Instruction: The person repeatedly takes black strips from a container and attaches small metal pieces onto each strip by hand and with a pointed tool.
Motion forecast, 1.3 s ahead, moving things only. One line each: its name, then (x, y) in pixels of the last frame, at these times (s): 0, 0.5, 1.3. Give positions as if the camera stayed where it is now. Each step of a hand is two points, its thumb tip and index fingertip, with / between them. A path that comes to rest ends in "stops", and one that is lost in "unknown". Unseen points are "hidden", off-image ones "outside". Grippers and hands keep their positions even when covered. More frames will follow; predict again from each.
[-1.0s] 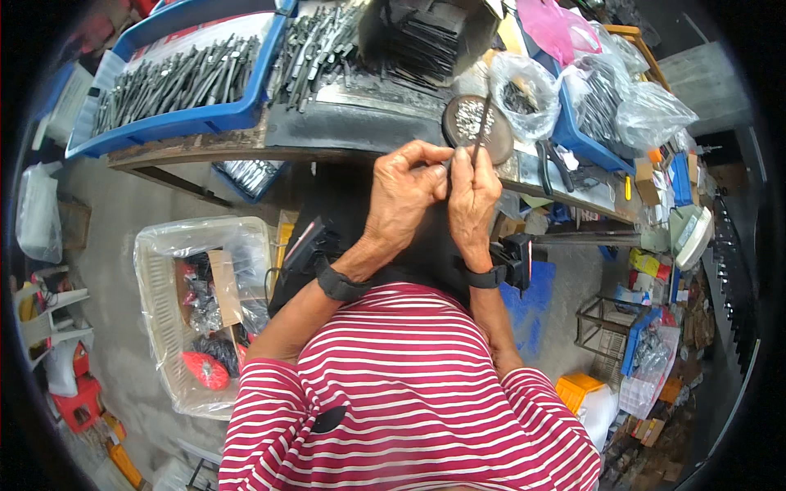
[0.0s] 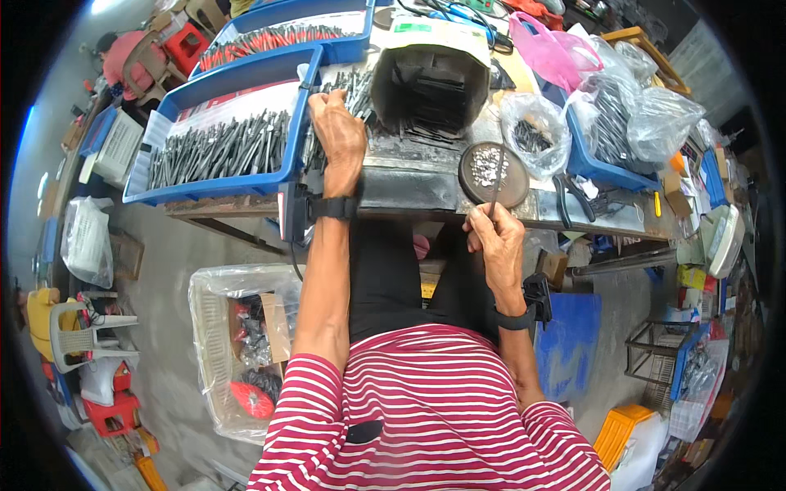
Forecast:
thin dark pointed tool: (496, 187) (502, 187) (532, 182)
left hand: (342, 115)/(345, 93) (361, 116)/(368, 100) (399, 133)/(396, 120)
right hand: (476, 209)/(471, 221) (482, 212)/(476, 222) (510, 201)/(511, 196)

